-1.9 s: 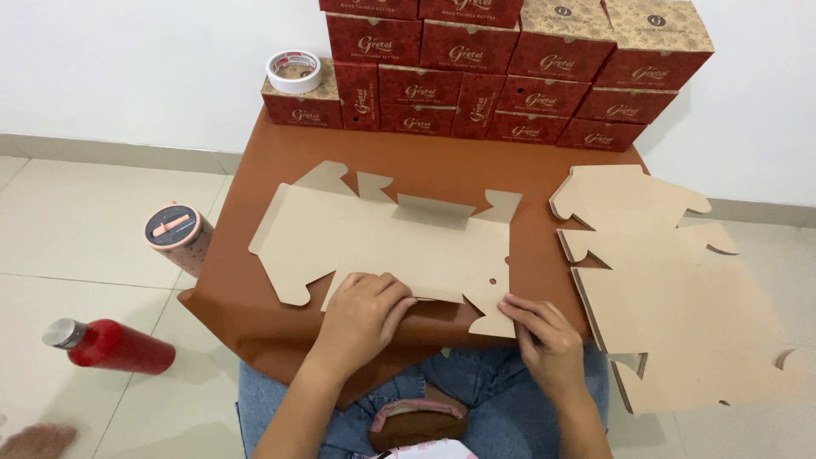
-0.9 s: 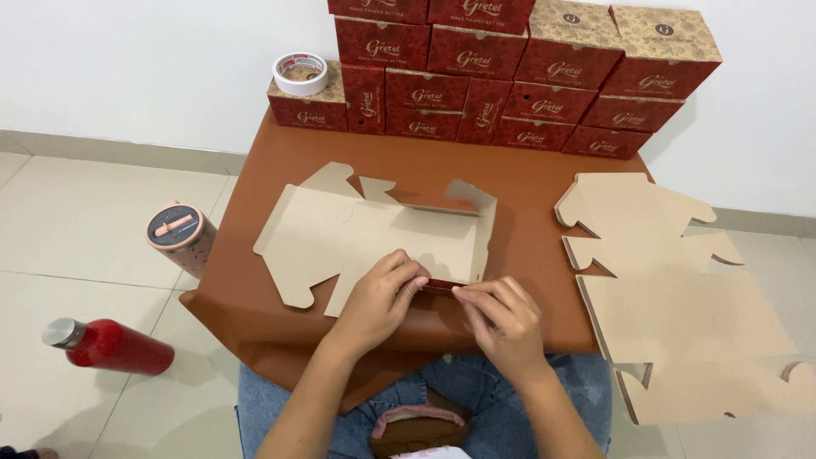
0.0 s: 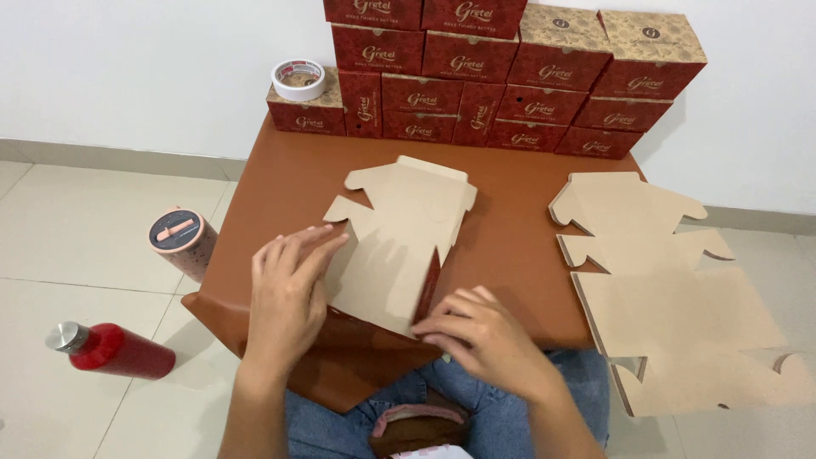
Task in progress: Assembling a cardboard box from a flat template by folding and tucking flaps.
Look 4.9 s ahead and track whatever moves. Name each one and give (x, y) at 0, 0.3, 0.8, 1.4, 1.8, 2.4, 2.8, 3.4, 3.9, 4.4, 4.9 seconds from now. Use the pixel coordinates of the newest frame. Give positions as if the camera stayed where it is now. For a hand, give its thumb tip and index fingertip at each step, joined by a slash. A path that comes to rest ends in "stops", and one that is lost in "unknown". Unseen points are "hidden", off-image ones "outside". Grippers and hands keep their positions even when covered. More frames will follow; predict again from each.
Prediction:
red and tan cardboard box template: (393, 255) (396, 248) (396, 248) (399, 246) (400, 242) (388, 243) (391, 240) (392, 249) (418, 248) (433, 234) (431, 233)
left hand: (325, 268)/(344, 238) (411, 340)/(404, 321) (382, 316)/(378, 318) (405, 306)/(394, 306) (381, 301)/(375, 306) (382, 300)/(378, 304) (383, 302)/(381, 302) (403, 317)/(411, 306) (379, 335)/(404, 298) (388, 318)/(402, 292) (410, 277)/(405, 275)
right hand: (430, 342)/(417, 337) (438, 286)/(411, 252) (433, 296)/(433, 292) (429, 295)/(424, 290) (473, 269)/(467, 250) (429, 287)/(422, 280) (412, 300)/(400, 294) (430, 331)/(422, 304) (475, 298)/(465, 274) (468, 293)/(460, 279) (465, 287)/(456, 281)

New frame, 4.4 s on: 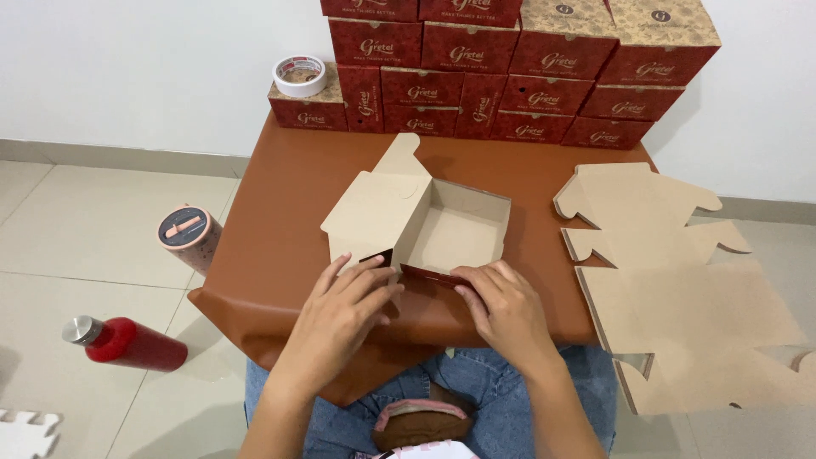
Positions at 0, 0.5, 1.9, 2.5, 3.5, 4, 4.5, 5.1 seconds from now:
red and tan cardboard box template: (427, 229) (426, 228) (424, 229) (434, 235) (455, 233) (458, 244) (457, 245) (453, 264)
left hand: (383, 315)/(396, 288) (406, 273)/(400, 271) (432, 266)/(438, 263) (409, 297)/(401, 245) (339, 147)/(376, 151) (399, 180)/(389, 156) (420, 232)/(401, 169) (391, 267)/(409, 214)
right hand: (464, 288)/(456, 274) (461, 282)/(452, 276) (453, 288)/(452, 279) (464, 307)/(464, 268) (557, 162)/(520, 163) (522, 177)/(516, 171) (489, 249)/(518, 177) (499, 257)/(499, 217)

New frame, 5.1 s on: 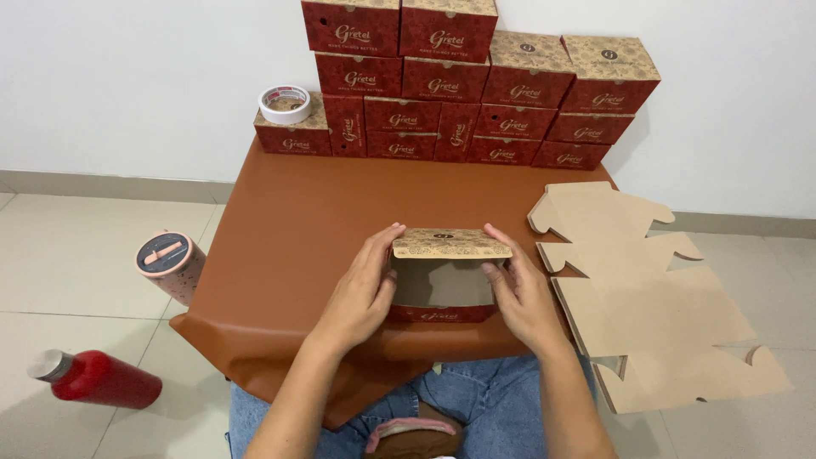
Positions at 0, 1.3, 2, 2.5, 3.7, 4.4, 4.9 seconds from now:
red and tan cardboard box template: (445, 274) (448, 267) (450, 263) (449, 263) (448, 261) (518, 154) (569, 18)
left hand: (387, 279)/(403, 228) (414, 296)/(419, 260) (420, 293)/(430, 273) (420, 299)/(426, 278) (424, 297)/(389, 249) (479, 180)/(459, 135) (533, 45)/(510, 11)
right hand: (488, 266)/(486, 229) (487, 302)/(488, 254) (488, 289)/(479, 266) (486, 290)/(476, 269) (485, 293)/(495, 249) (553, 203)/(570, 148) (601, 55)/outside

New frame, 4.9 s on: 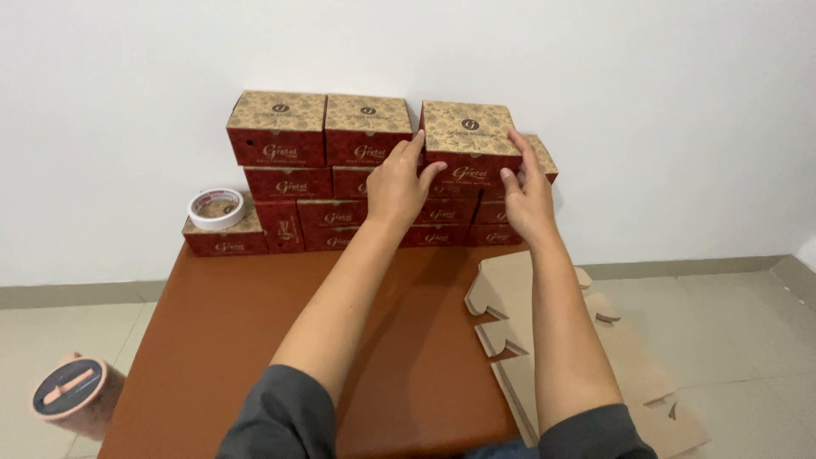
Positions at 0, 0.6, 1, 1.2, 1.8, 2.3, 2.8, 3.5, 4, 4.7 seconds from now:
red and tan cardboard box template: (589, 354) (589, 354) (589, 354) (589, 354) (589, 354) (589, 354) (579, 359) (586, 356) (566, 365) (356, 384)
left hand: (442, 164)/(420, 135) (425, 161)/(422, 140) (433, 170)/(426, 144) (406, 258)/(398, 235) (356, 396)/(345, 360) (354, 399)/(337, 361) (513, 453)/(519, 399) (512, 449)/(514, 398) (459, 444)/(456, 391) outside/(307, 453)
right hand: (501, 173)/(505, 126) (488, 163)/(484, 131) (490, 167)/(504, 133) (451, 230)/(463, 200) (393, 398)/(404, 360) (401, 410)/(409, 369) (535, 430)/(553, 399) (561, 410)/(557, 404) (551, 424)/(548, 394) outside/(361, 425)

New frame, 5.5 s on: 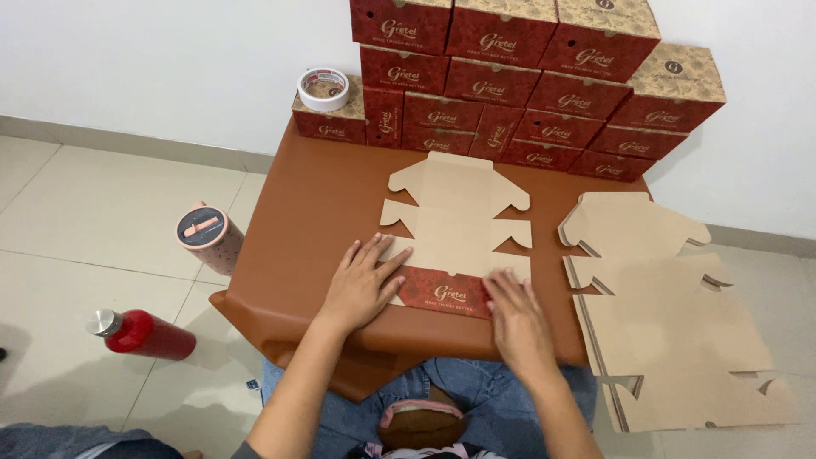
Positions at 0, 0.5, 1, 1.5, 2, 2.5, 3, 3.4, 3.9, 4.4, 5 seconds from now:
red and tan cardboard box template: (454, 245) (457, 250) (451, 246) (448, 253) (443, 279) (498, 213) (457, 186) (494, 186) (455, 269) (447, 259) (447, 262)
left hand: (403, 279)/(409, 255) (392, 269)/(396, 239) (412, 297)/(395, 243) (413, 325)/(390, 253) (383, 328)/(402, 308) (375, 174)/(394, 163) (382, 114)/(390, 113) (363, 178)/(382, 160) (377, 256)/(377, 257) (382, 254)/(384, 224) (380, 257)/(390, 239)
right hand: (492, 305)/(484, 281) (384, 315)/(402, 275) (473, 325)/(499, 284) (434, 400)/(427, 374) (479, 355)/(486, 308) (569, 215)/(607, 185) (541, 154)/(560, 134) (602, 204)/(632, 206) (515, 271)/(527, 253) (485, 274)/(486, 252) (445, 303)/(454, 264)

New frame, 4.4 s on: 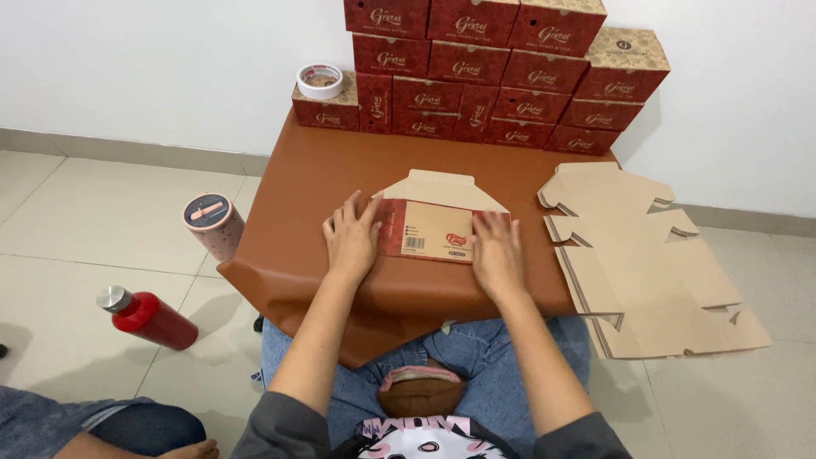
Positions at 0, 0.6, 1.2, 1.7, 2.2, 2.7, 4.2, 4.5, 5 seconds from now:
left hand: (379, 226)/(379, 199) (377, 228)/(385, 213) (394, 241)/(388, 217) (394, 219)/(376, 171) (361, 256)/(386, 231) (388, 213)/(371, 198) (396, 218)/(380, 188) (395, 218)/(366, 162) (397, 219)/(370, 161)
right hand: (474, 239)/(474, 220) (438, 262)/(445, 230) (405, 257)/(410, 232) (483, 224)/(491, 183) (499, 256)/(466, 237) (479, 214)/(496, 203) (477, 229)/(486, 201) (467, 233)/(452, 198) (434, 205)/(452, 188)

